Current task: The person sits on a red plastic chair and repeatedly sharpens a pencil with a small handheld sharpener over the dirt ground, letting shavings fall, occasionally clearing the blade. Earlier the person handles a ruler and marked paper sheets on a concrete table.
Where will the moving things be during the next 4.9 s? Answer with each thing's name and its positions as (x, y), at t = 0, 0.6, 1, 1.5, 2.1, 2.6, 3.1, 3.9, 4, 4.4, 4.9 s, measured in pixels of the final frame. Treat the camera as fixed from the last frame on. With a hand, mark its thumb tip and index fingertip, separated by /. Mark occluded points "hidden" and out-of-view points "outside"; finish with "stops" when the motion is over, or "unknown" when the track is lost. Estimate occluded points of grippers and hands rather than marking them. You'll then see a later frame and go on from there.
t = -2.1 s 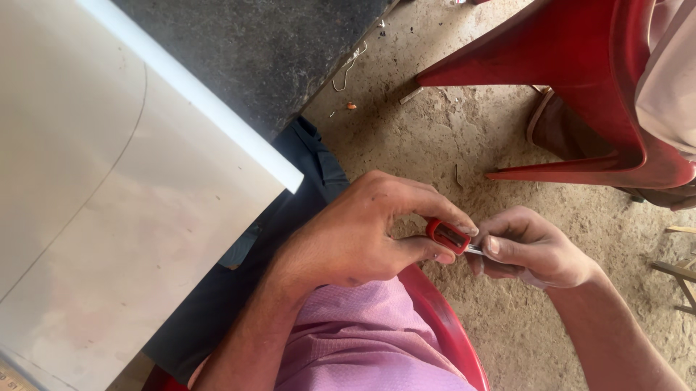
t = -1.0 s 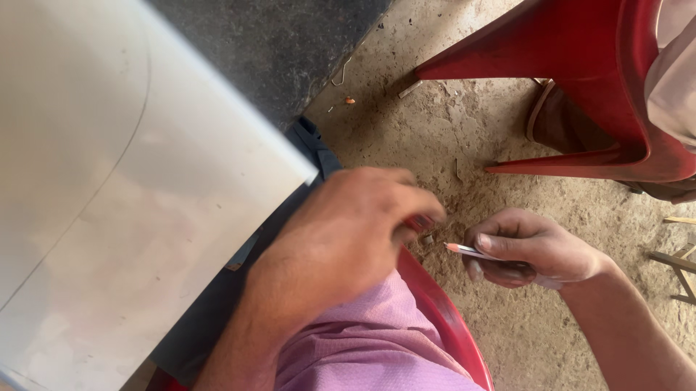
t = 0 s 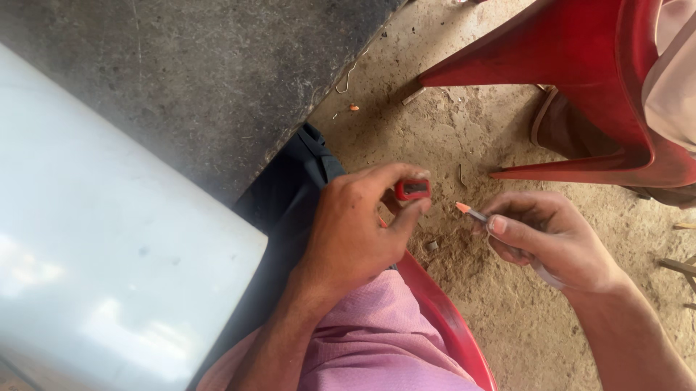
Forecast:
small red pencil sharpener: (412, 190) (429, 204) (432, 215) (440, 240) (441, 220) (433, 218) (417, 203) (417, 178) (414, 174) (430, 179) (447, 180)
short dark striped pencil: (485, 219) (478, 225) (485, 225) (474, 248) (477, 238) (468, 228) (453, 216) (456, 189) (461, 184) (470, 203) (483, 206)
left hand: (429, 205)/(426, 176) (442, 227)/(440, 194) (440, 237)/(446, 203) (448, 260)/(462, 226) (447, 239)/(466, 213) (437, 230)/(449, 207) (429, 222)/(440, 199) (427, 197)/(432, 176) (429, 190)/(429, 173) (429, 190)/(448, 171) (443, 188)/(463, 178)
right hand: (495, 224)/(480, 229) (486, 229)/(474, 235) (468, 233)/(475, 214) (468, 249)/(466, 248) (470, 224)/(462, 235) (460, 225)/(460, 226) (453, 216)/(453, 228) (451, 192)/(445, 193) (458, 191)/(460, 180) (461, 187)/(447, 208) (480, 183)/(467, 198)

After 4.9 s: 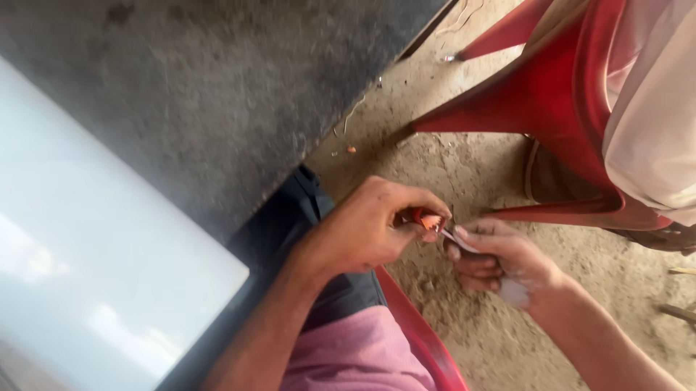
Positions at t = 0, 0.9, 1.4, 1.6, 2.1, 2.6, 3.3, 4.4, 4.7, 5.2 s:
small red pencil sharpener: (424, 219) (449, 205) (455, 204) (422, 173) hidden hidden (436, 208) (436, 237) (433, 231) (421, 247)
short dark striped pencil: (461, 244) (480, 237) (487, 251) (491, 254) (491, 244) (491, 239) (495, 239) (472, 249) (471, 245) (453, 272)
left hand: (420, 227)/(439, 218) (459, 219)/(472, 215) (451, 211)/(480, 207) (422, 187)/(432, 179) (398, 197)/(397, 198) (417, 184)/(399, 189) (442, 221)/(449, 202) (437, 247)/(452, 228) (438, 244)/(443, 224) (413, 258)/(433, 246)
right hand: (457, 223)/(446, 236) (474, 234)/(465, 242) (496, 242)/(485, 267) (501, 243)/(484, 267) (480, 245)/(484, 233) (485, 243)/(483, 232) (484, 240)/(485, 219) (460, 252)/(456, 251) (465, 248)/(465, 236) (451, 256)/(454, 282)

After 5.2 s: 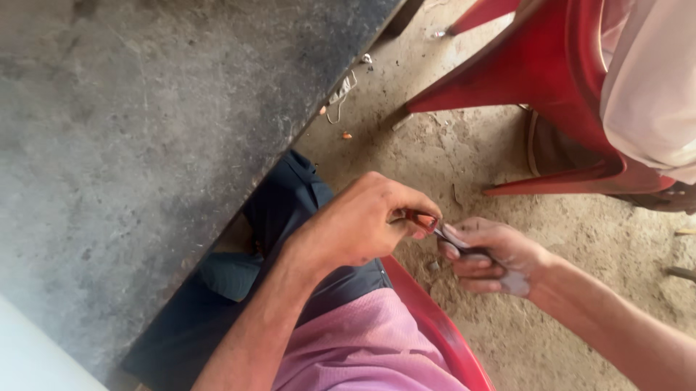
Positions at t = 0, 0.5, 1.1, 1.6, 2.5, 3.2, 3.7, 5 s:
small red pencil sharpener: (422, 219) (384, 158) (409, 172) (433, 186) (434, 219) (422, 219) (431, 206) (413, 195)
short dark striped pencil: (457, 244) (478, 255) (486, 216) (484, 210) (486, 235) (488, 251) (477, 230) (480, 232)
left hand: (415, 231)/(434, 218) (388, 163)/(394, 148) (390, 140)/(384, 136) (438, 201)/(442, 179) (435, 237)/(448, 207) (426, 241)/(442, 209) (438, 226)/(445, 197) (418, 215)/(428, 188)
right hand: (454, 228)/(459, 254) (479, 236)/(477, 268) (464, 215)/(463, 207) (471, 216)/(471, 202) (476, 240)/(467, 231) (493, 235)/(477, 270) (471, 239)/(470, 224) (479, 235)/(466, 236)

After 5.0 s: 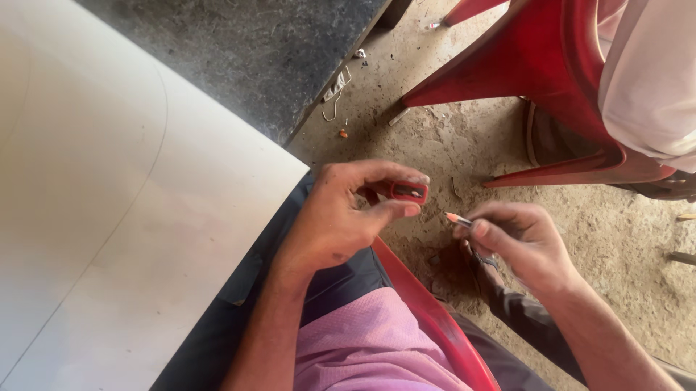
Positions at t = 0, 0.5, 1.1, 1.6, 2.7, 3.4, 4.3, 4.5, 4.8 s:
small red pencil sharpener: (408, 192) (410, 188) (412, 183) (425, 202) (422, 245) (404, 235) (411, 246) (407, 239) (409, 245)
short dark striped pencil: (476, 226) (477, 215) (483, 198) (475, 212) (452, 250) (446, 240) (446, 251) (443, 244) (447, 247)
left hand: (413, 212)/(422, 185) (361, 180)/(362, 182) (419, 198)/(424, 172) (430, 220)/(433, 188) (428, 261)/(430, 241) (421, 253)/(408, 231) (427, 264)/(414, 245) (420, 253)/(406, 243) (422, 263)/(413, 239)
right hand: (475, 229)/(462, 230) (466, 225)/(468, 212) (468, 209)/(469, 191) (457, 220)/(459, 200) (444, 250)/(443, 261) (444, 251)/(445, 232) (440, 251)/(435, 251) (454, 256)/(456, 239) (441, 246)/(438, 245)

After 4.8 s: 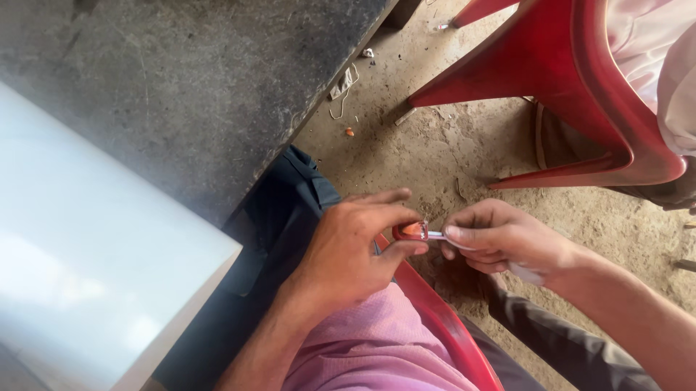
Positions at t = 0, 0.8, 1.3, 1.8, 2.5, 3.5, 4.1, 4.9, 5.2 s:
small red pencil sharpener: (410, 231) (399, 214) (382, 218) (380, 209) (372, 177) (407, 175) (428, 176) (436, 195) (439, 201)
short dark striped pencil: (447, 237) (436, 220) (418, 226) (423, 219) (474, 207) (486, 200) (488, 194) (486, 204) (486, 208)
left hand: (422, 248)/(414, 226) (414, 230)/(402, 213) (398, 229)/(382, 223) (396, 221)/(379, 209) (386, 183)/(377, 172) (418, 186)/(417, 161) (438, 192)/(439, 164) (444, 216)/(449, 184) (449, 222)/(456, 189)
right hand: (442, 235)/(438, 234) (451, 232)/(451, 215) (429, 237)/(432, 222) (424, 227)/(419, 217) (489, 207)/(472, 226) (475, 209)/(479, 192) (478, 200)/(475, 188) (475, 215)/(477, 196) (475, 217)/(482, 199)

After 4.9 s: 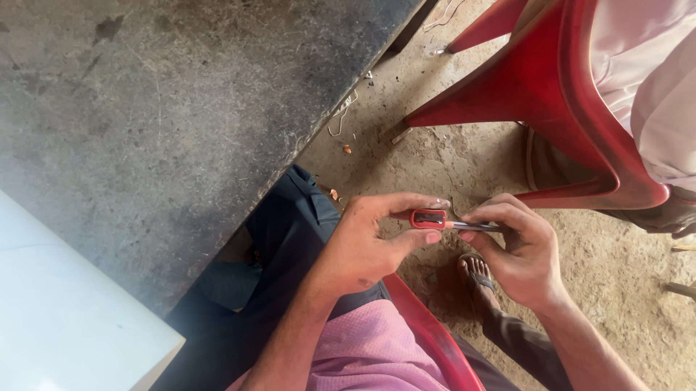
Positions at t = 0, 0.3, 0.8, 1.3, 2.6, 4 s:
small red pencil sharpener: (428, 218) (431, 225) (430, 230) (428, 232) (426, 220) (408, 200)
short dark striped pencil: (476, 227) (476, 231) (474, 236) (472, 239) (478, 229) (458, 229)
left hand: (435, 239)/(441, 208) (440, 245)/(447, 213) (438, 248)/(446, 217) (438, 250)/(448, 219) (439, 239)/(439, 208) (420, 213)/(418, 186)
right hand: (466, 238)/(468, 219) (466, 239)/(473, 223) (467, 244)/(469, 232) (475, 243)/(466, 235) (464, 237)/(470, 222) (458, 237)/(450, 228)

